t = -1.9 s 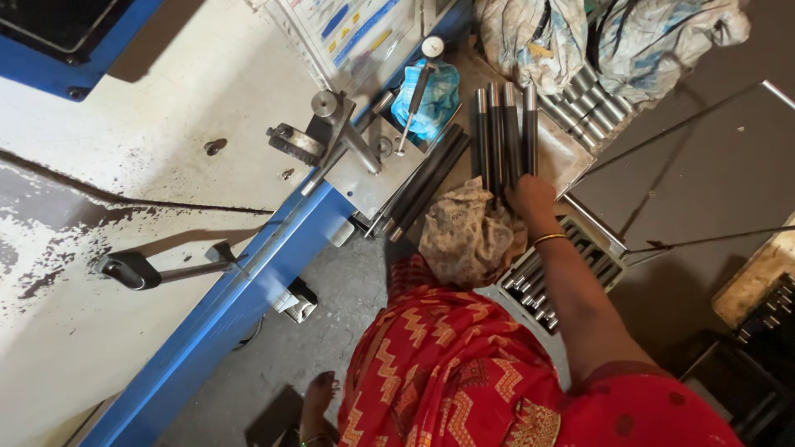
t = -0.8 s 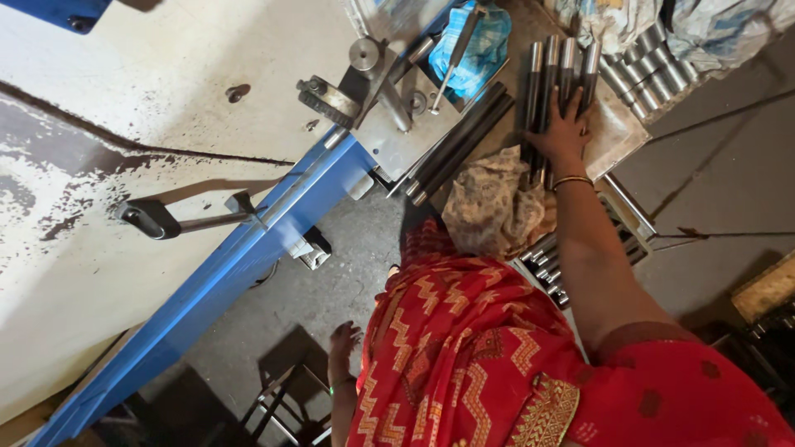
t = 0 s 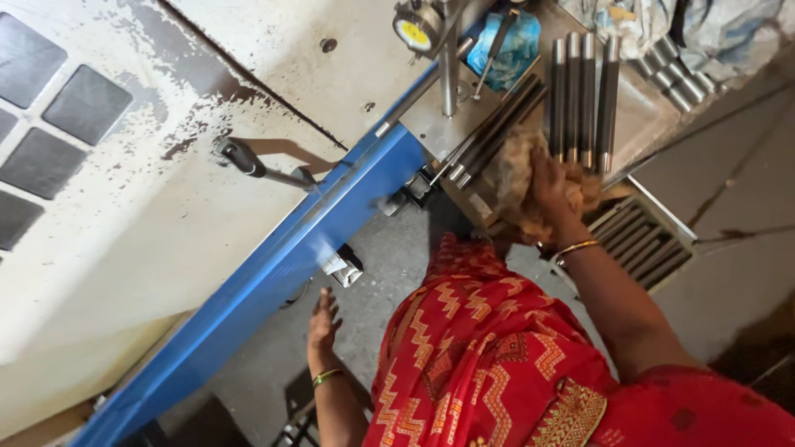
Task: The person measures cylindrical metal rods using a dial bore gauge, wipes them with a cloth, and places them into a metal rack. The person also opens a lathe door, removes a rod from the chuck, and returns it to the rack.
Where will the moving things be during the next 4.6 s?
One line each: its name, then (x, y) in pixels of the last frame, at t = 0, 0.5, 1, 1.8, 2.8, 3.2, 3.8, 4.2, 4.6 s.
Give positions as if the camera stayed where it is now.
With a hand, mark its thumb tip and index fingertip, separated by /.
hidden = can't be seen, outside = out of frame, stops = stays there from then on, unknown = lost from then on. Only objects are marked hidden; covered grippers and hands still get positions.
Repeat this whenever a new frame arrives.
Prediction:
stained white patterned cloth: (527, 180) (299, 336) (313, 340) (297, 373) (274, 323) (277, 347) (267, 399) (273, 374) (333, 319)
left hand: (322, 285)/(328, 283) (290, 338)/(309, 306) (260, 351)/(288, 320) (256, 358)/(276, 345) (291, 356)/(303, 319) (231, 370)/(238, 345) (248, 392)/(253, 378) (291, 388)/(295, 354) (327, 389)/(346, 357)
right hand: (527, 160)/(542, 139) (273, 356)/(260, 321) unknown

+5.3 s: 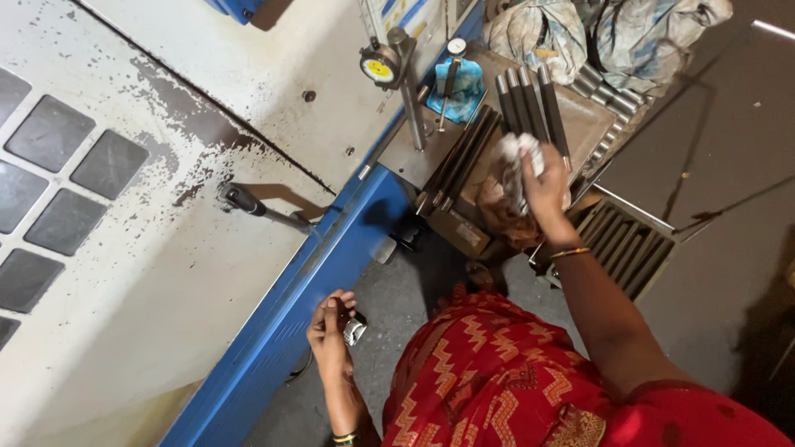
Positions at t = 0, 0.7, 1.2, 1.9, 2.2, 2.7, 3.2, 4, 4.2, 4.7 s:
stained white patterned cloth: (523, 170) (516, 181) (515, 182) (516, 183) (511, 191) (521, 183) stops
left hand: (331, 301)/(340, 292) (394, 213)/(397, 209) (400, 245)/(397, 240) (389, 277)/(387, 268) (409, 259)/(405, 250) (435, 322)/(431, 323) (518, 389)/(519, 384) (350, 417)/(349, 409) (330, 406)/(331, 399) unknown
right hand: (524, 151)/(530, 150) (508, 175)/(516, 169) (496, 139)/(494, 129) (515, 154)/(533, 125) (491, 199)/(499, 166) (492, 184)/(487, 162) (406, 196)/(385, 183) (252, 208)/(256, 210) (256, 210)/(254, 208) (262, 213)/(263, 213)

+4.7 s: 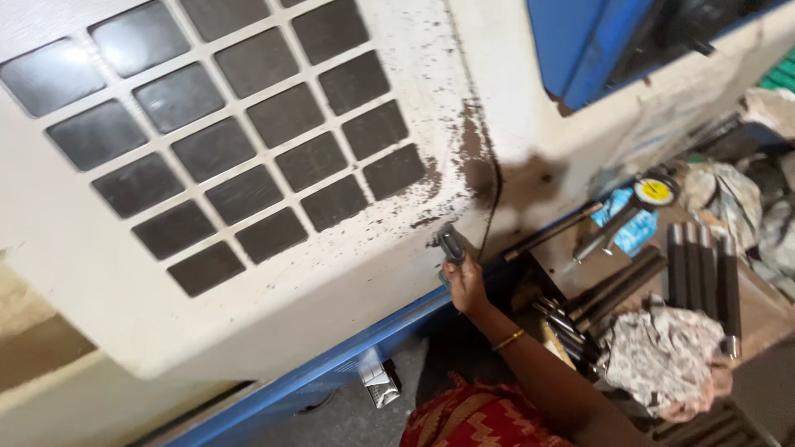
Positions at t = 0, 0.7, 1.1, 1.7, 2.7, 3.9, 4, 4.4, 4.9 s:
pair of dark steel rods with shiny ends: (719, 288) (719, 288) (719, 288) (732, 273) (750, 273) (692, 317) (677, 315) (637, 320) (612, 341)
right hand: (449, 262)/(446, 261) (441, 266)/(441, 255) (485, 299)/(482, 274) (756, 300)/(794, 283) (760, 316)/outside outside/(785, 337) outside/(785, 318) (731, 260)/(774, 235) (717, 269)/(752, 260)

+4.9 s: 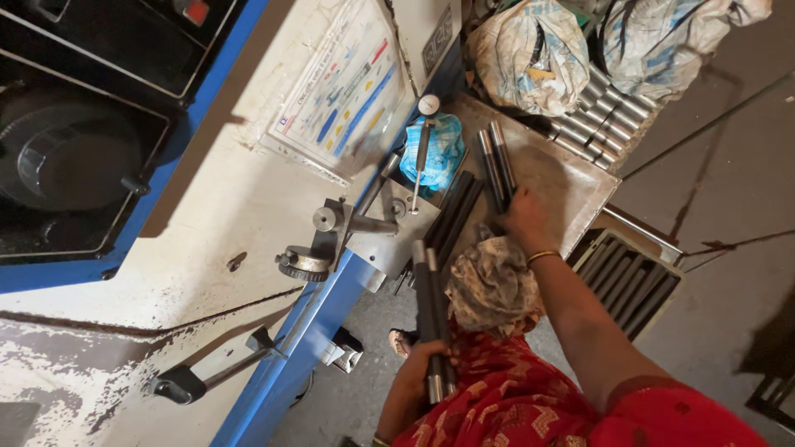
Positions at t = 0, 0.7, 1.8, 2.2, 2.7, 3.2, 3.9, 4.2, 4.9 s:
pair of dark steel rods with shiny ends: (432, 320) (439, 327) outside outside outside outside outside outside outside
pair of dark steel rods with shiny ends: (499, 178) (523, 162) (598, 359) outside outside outside outside outside outside
left hand: (444, 349)/(449, 350) (446, 362)/(448, 359) outside outside outside outside outside outside outside
right hand: (491, 217)/(520, 190) (546, 217)/(562, 177) outside/(575, 446) outside outside outside outside outside outside

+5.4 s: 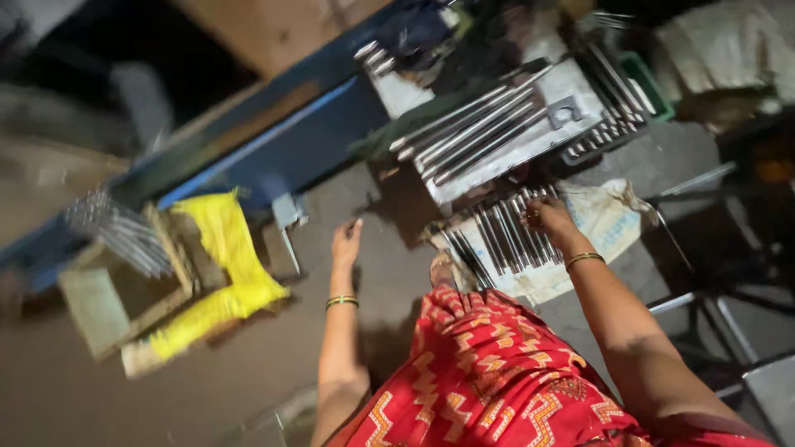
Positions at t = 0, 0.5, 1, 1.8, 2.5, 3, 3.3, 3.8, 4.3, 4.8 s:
left hand: (364, 217)/(356, 216) outside outside outside outside outside outside outside outside outside
right hand: (525, 198)/(525, 199) (476, 319)/(475, 316) outside outside outside outside outside outside outside outside

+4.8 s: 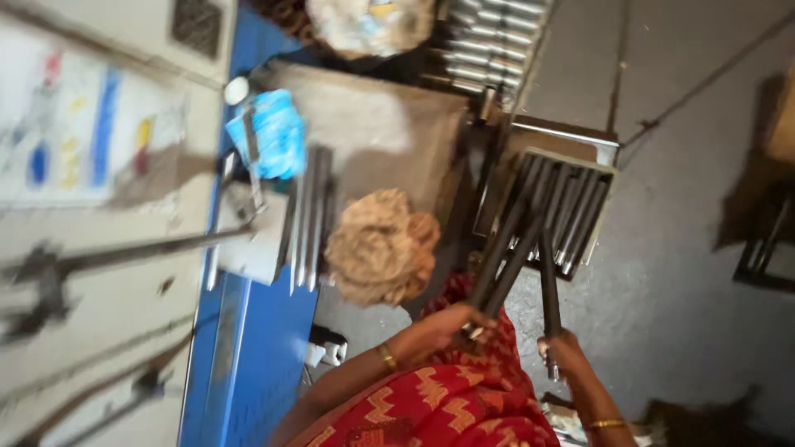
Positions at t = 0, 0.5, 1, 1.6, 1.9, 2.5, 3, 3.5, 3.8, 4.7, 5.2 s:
pair of dark steel rods with one shiny end: (507, 264) (362, 304) (340, 212) (359, 193) (346, 192) (346, 182) stops
dark steel rods with one shiny end: (549, 298) (487, 280) (382, 187) (383, 182) (379, 179) (371, 179) stops
left hand: (492, 322)/(489, 324) (368, 386)/(372, 380) (347, 266)/(354, 273) (342, 242)/(335, 239) (329, 253)/(325, 245) (122, 410)/(145, 383) (59, 414)/(121, 384) (69, 403)/(122, 378) (60, 417)/(106, 391) (43, 427)/(94, 394) (36, 431)/(97, 396)
right hand: (536, 339)/(541, 345) (486, 352)/(494, 350) (375, 234)/(377, 235) (360, 241)/(375, 212) (375, 225)/(380, 214) (340, 275)/(345, 251) (353, 328)/(346, 293) (365, 293)/(353, 265) (394, 275)/(373, 248) (383, 250)/(390, 241) (384, 265)/(375, 246)

